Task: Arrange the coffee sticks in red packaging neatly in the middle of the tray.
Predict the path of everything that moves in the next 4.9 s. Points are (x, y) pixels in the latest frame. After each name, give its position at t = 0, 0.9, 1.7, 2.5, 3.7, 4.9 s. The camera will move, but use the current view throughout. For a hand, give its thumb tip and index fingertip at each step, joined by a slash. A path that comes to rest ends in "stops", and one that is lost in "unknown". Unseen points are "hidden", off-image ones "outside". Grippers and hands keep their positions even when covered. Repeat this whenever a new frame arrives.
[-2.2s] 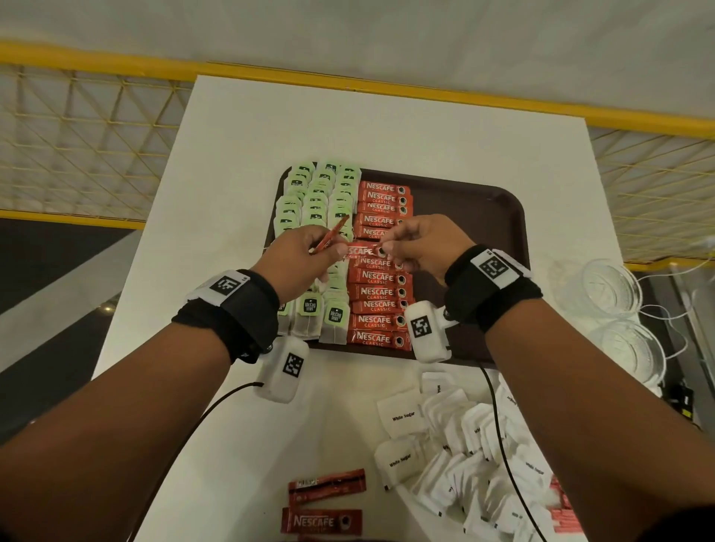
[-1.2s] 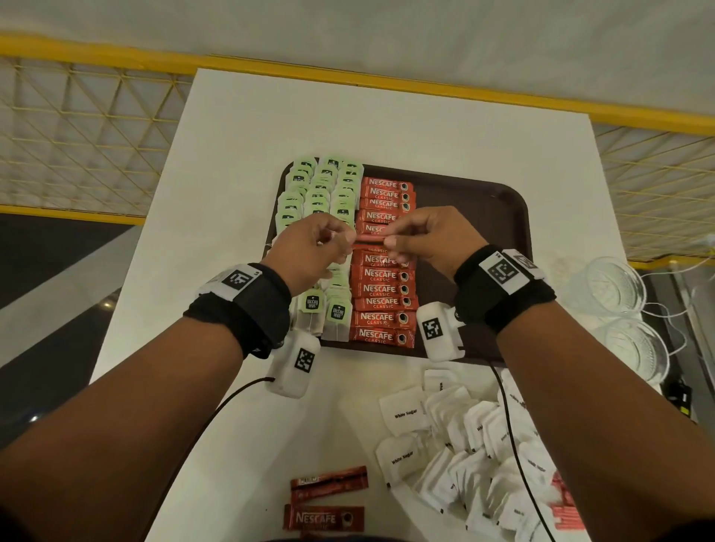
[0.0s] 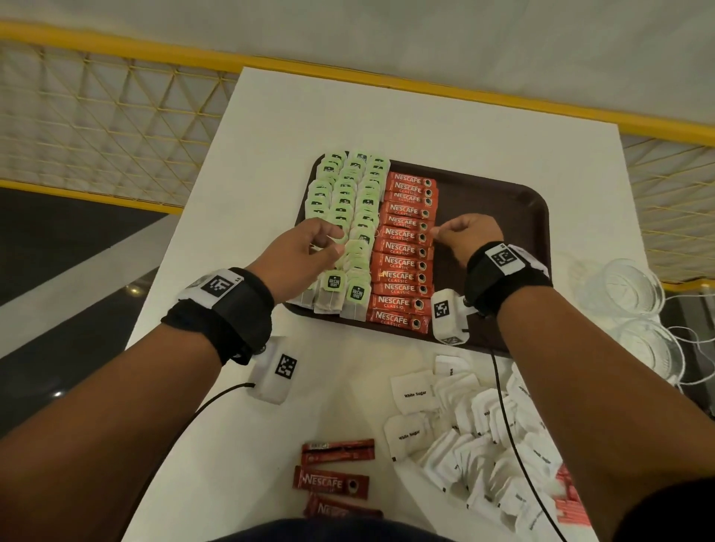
red Nescafe coffee stick: (337, 450) (332, 455) (341, 409) (412, 210) stops
red Nescafe coffee stick: (331, 482) (331, 482) (339, 412) (372, 183) (413, 200) (411, 198)
red Nescafe coffee stick: (343, 511) (343, 511) (341, 409) (368, 167) (367, 165) (414, 190)
left hand: (339, 242)/(342, 234) (326, 491)/(334, 437) (336, 421)/(338, 411) (355, 175)/(365, 188) (347, 160)/(357, 165) (370, 156)/(353, 139)
right hand: (430, 228)/(437, 233) (341, 531)/(347, 449) (345, 428)/(346, 415) (440, 214)/(439, 212) (438, 199)/(436, 200) (430, 189)/(444, 201)

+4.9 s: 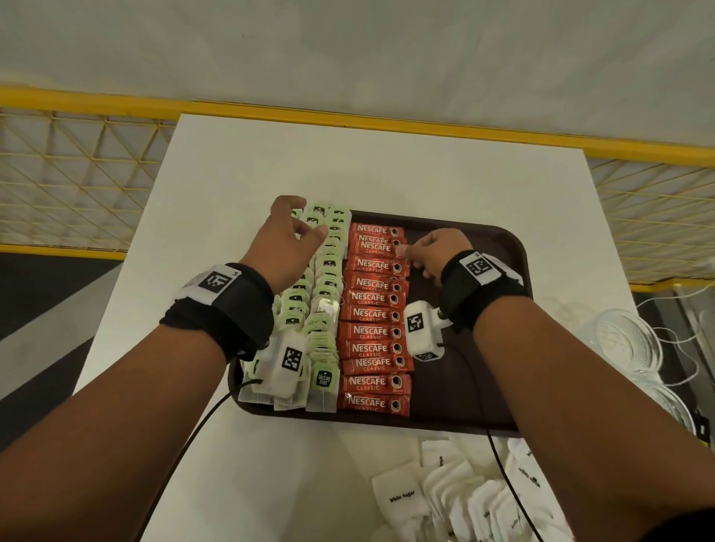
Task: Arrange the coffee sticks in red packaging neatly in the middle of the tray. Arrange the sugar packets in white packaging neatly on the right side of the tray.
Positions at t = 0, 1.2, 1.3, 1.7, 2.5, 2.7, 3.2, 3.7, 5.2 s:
bunch of white sugar packets: hidden hidden hidden hidden outside outside outside (442, 446) (362, 229)
left hand: (324, 221)/(304, 199) (455, 513)/(459, 511) (465, 516)/(470, 522) outside/(466, 539) outside outside outside/(425, 532) (442, 428)/(436, 394) (374, 234)/(366, 218)
right hand: (397, 243)/(413, 256) outside outside outside outside outside outside (445, 472)/(447, 414) (428, 229)/(444, 228)

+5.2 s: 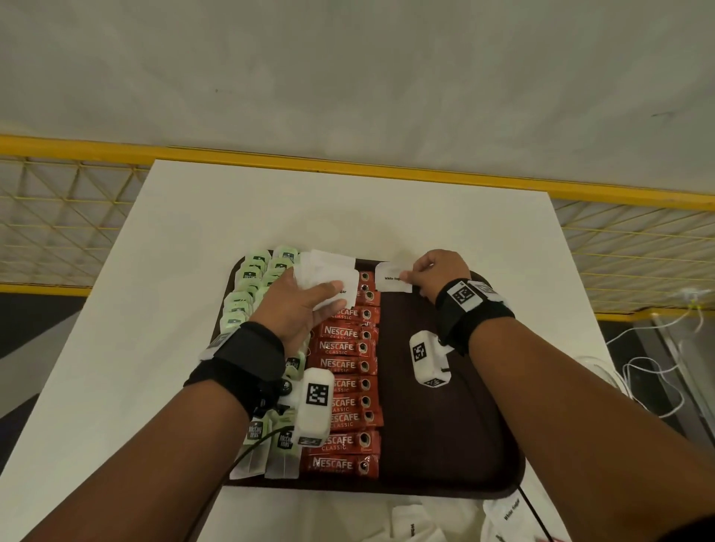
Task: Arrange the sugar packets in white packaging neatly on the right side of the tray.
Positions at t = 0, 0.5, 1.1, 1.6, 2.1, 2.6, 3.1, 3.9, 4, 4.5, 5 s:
bunch of white sugar packets: (328, 277) (348, 276) (340, 278) (352, 280) (340, 282) (349, 284) (336, 286) (362, 299) (362, 299) (340, 295) (351, 302)
white sugar packet: hidden (373, 287) (402, 286) (401, 285) (401, 285) hidden hidden hidden hidden hidden hidden
white sugar packet: hidden hidden hidden (369, 288) (401, 295) (398, 292) hidden hidden hidden hidden hidden
white sugar packet: hidden hidden hidden hidden (347, 277) (364, 282) (404, 298) hidden hidden hidden hidden
white sugar packet: hidden hidden hidden hidden hidden hidden hidden (384, 301) (388, 300) (402, 301) (397, 304)
left hand: (340, 283)/(333, 265) (359, 280)/(351, 264) (346, 275)/(341, 268) (362, 283)/(352, 267) (341, 281)/(342, 274) (357, 289)/(352, 272) (340, 280)/(344, 272) (381, 304)/(368, 285) (382, 303)/(368, 284) (354, 287)/(354, 280) (354, 299)/(359, 289)
right hand: (399, 273)/(414, 272) (373, 288)/(383, 292) (411, 286)/(417, 285) (392, 268)/(403, 279) (412, 294)/(417, 293) (399, 265)/(410, 279) (416, 298)/(420, 294) (389, 293)/(391, 287) (391, 292)/(394, 289) (411, 305)/(417, 303) (407, 302)/(421, 307)

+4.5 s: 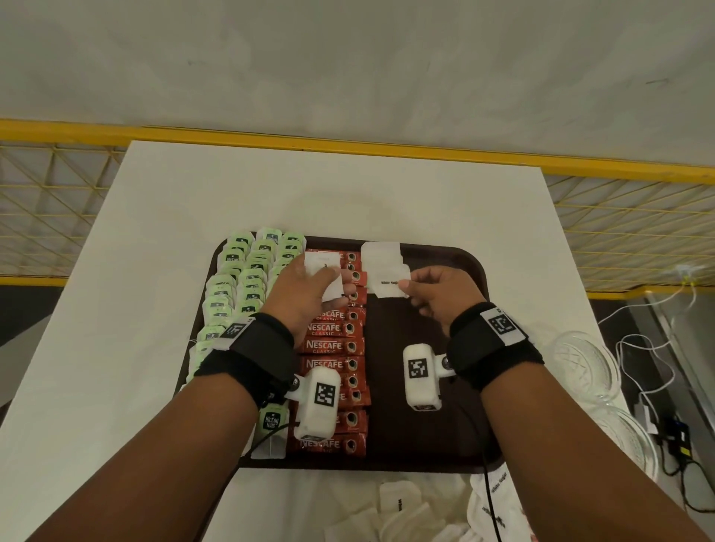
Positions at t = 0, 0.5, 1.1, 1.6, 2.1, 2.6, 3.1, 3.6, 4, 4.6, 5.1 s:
bunch of white sugar packets: (324, 275) (335, 282) (332, 290) hidden hidden hidden hidden hidden hidden hidden hidden
white sugar packet: hidden (338, 281) (387, 301) (387, 291) (385, 280) hidden hidden hidden hidden hidden hidden
white sugar packet: hidden hidden hidden (342, 286) (384, 298) stops
bunch of white sugar packets: hidden hidden hidden hidden hidden hidden outside (433, 538) outside outside (370, 474)
left hand: (338, 266)/(338, 260) (338, 278)/(343, 268) (332, 281)/(341, 274) (339, 295)/(346, 275) (358, 290)/(356, 267) (355, 295)/(355, 283) (441, 491)/(439, 483) outside/(397, 505) outside/(416, 539) outside/(400, 503) (383, 472)/(365, 413)
right hand: (398, 284)/(404, 282) (394, 281)/(409, 286) (401, 298)/(406, 295) (401, 286)/(414, 292) (394, 298)/(402, 294) (398, 296)/(419, 304) (472, 538)/(465, 511) outside/(444, 508) outside/(458, 535) outside/(452, 541) (381, 484)/(407, 426)

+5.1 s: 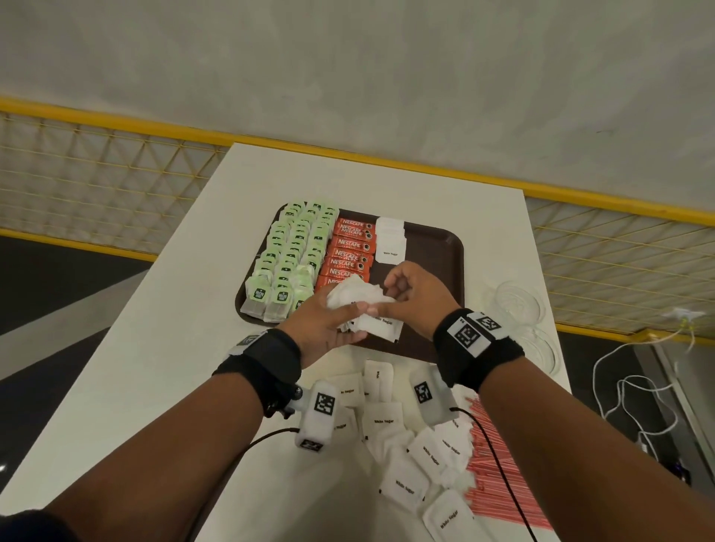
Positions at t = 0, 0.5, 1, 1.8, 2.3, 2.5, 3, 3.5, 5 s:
bunch of white sugar packets: (360, 305) (342, 255) (337, 238) (344, 242) (342, 247) (344, 245) (345, 247) stops
white sugar packet: (379, 322) (376, 268) (391, 260) hidden hidden hidden hidden hidden hidden
white sugar packet: hidden hidden (350, 242) (381, 253) (388, 262) (388, 261) hidden hidden hidden
white sugar packet: hidden hidden hidden hidden hidden (352, 246) (391, 261) (387, 267) hidden
left hand: (367, 304)/(362, 284) (350, 254)/(346, 245) (338, 234)/(335, 229) (352, 244)/(348, 234) (342, 245)/(342, 237) (347, 247)/(342, 235) (352, 250)/(344, 239) (345, 254)/(341, 242) (355, 253)/(354, 244)
right hand: (365, 308)/(386, 288) (383, 273)/(391, 272) (400, 262)/(405, 259) (388, 255)/(395, 257) (394, 262)/(404, 265) (395, 249)/(408, 254) (397, 263)/(402, 263) (392, 265)/(406, 269) (391, 263)/(394, 263)

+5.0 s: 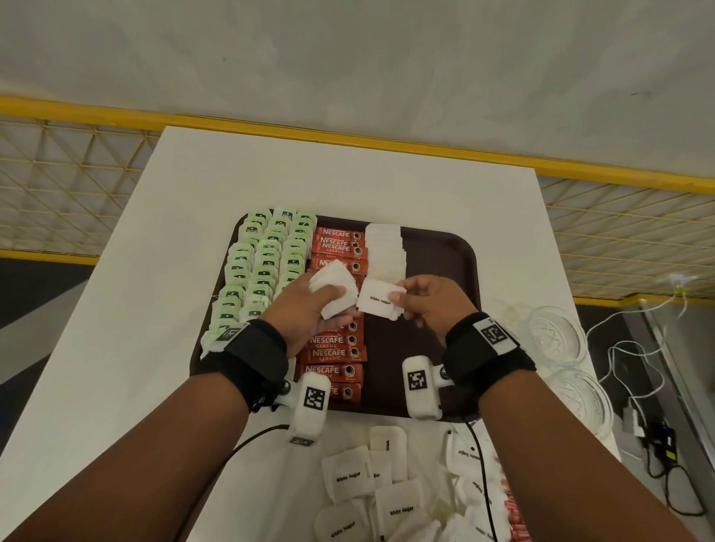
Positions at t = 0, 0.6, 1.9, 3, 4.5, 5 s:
bunch of white sugar packets: (333, 287) (338, 301) (345, 308) (342, 312) hidden hidden
white sugar packet: hidden hidden hidden (377, 324) (384, 343) hidden
white sugar packet: hidden hidden hidden hidden (346, 341) (391, 352)
left hand: (344, 288)/(341, 271) (343, 300)/(347, 288) (360, 315)/(354, 297) (355, 316)/(356, 303) (345, 349)/(352, 332) (355, 353)/(357, 340)
right hand: (391, 294)/(394, 290) (393, 298)/(410, 300) (375, 317)/(380, 314) (389, 320)/(392, 319) (398, 331)/(410, 332) (402, 343)/(405, 342)

